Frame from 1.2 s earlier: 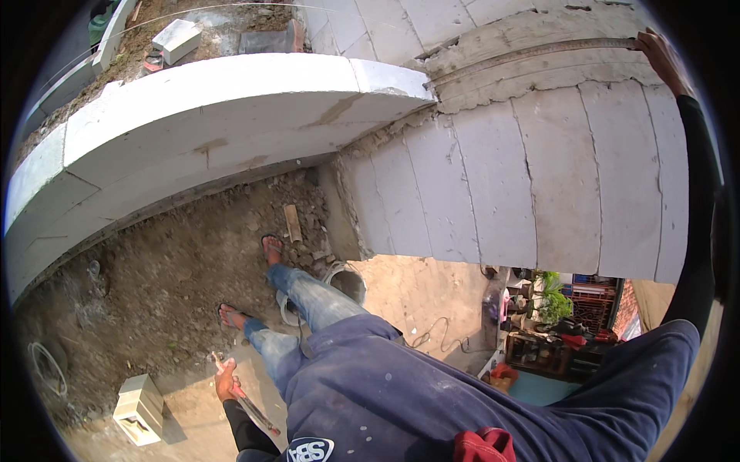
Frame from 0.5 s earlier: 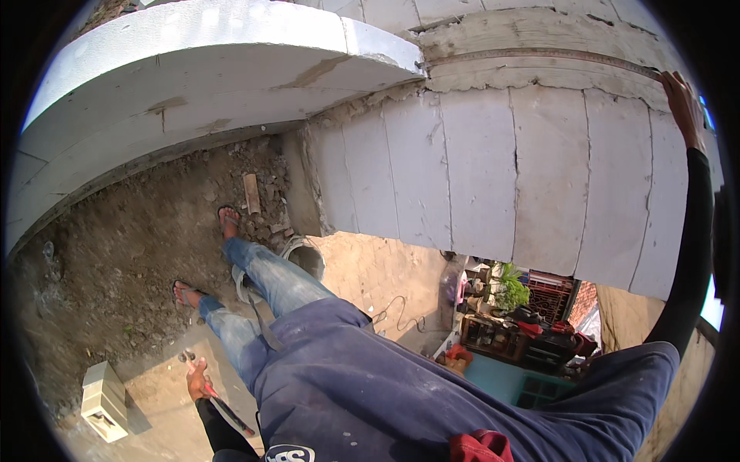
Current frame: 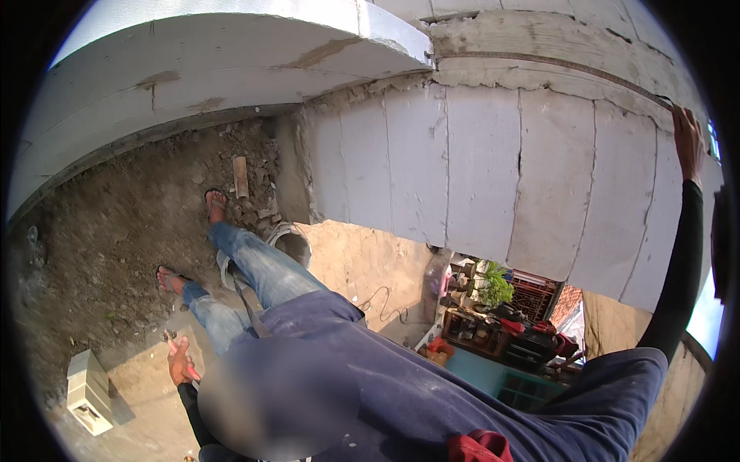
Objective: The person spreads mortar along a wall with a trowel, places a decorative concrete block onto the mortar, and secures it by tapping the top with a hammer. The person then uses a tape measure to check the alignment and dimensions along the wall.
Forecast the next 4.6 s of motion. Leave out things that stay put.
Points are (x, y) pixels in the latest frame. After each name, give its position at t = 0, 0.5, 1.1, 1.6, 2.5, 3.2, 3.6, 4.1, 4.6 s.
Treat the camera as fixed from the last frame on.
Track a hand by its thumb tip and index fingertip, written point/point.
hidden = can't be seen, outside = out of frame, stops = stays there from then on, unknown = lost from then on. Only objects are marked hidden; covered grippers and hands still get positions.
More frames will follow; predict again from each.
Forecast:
red-handled hammer: (188, 370) (188, 374) (192, 371) (194, 370) (193, 354) (224, 400) (211, 428) (216, 461) outside
yellow and black tape measure: (674, 107) (671, 116) (669, 113) (670, 115) hidden hidden (140, 293) (86, 293) (118, 407)
left hand: (182, 338)/(183, 341) (182, 342)/(183, 344) (186, 340)/(188, 346) (188, 336)/(189, 340) (196, 337)/(196, 339) (219, 391)/(224, 392) (206, 424)/(209, 418) (241, 407)/(246, 403) outside

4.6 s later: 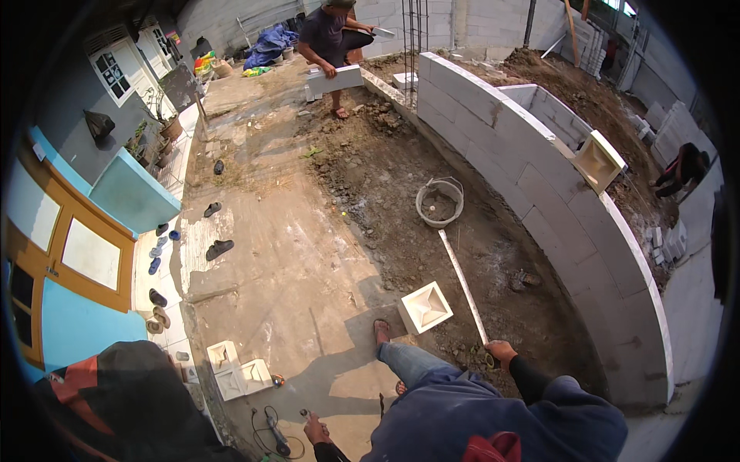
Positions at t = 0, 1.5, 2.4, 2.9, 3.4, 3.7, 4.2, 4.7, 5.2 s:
red-handled hammer: (312, 424) (278, 171) (252, 121) (244, 106) (273, 79) (292, 74) (293, 77) (300, 74) (302, 69)
yellow and black tape measure: (493, 356) (303, 150) (263, 114) (252, 103) (280, 81) (293, 74) (294, 76) (301, 73) (305, 70)
left hand: (311, 412)/(317, 417) (283, 149)/(296, 162) (251, 185)/(252, 189) (253, 99)/(254, 104) (282, 80)/(282, 83) (294, 75)/(295, 77) (294, 77)/(295, 79) (301, 74)/(301, 77) (305, 72)/(306, 74)
right hand: (485, 345)/(482, 348) (296, 136)/(310, 152) (320, 95)/(324, 105) (338, 97)/(340, 106) (340, 64)/(342, 68) (351, 59)/(352, 62) (353, 64)/(354, 69) (354, 63)/(353, 67) (362, 99)/(367, 98)

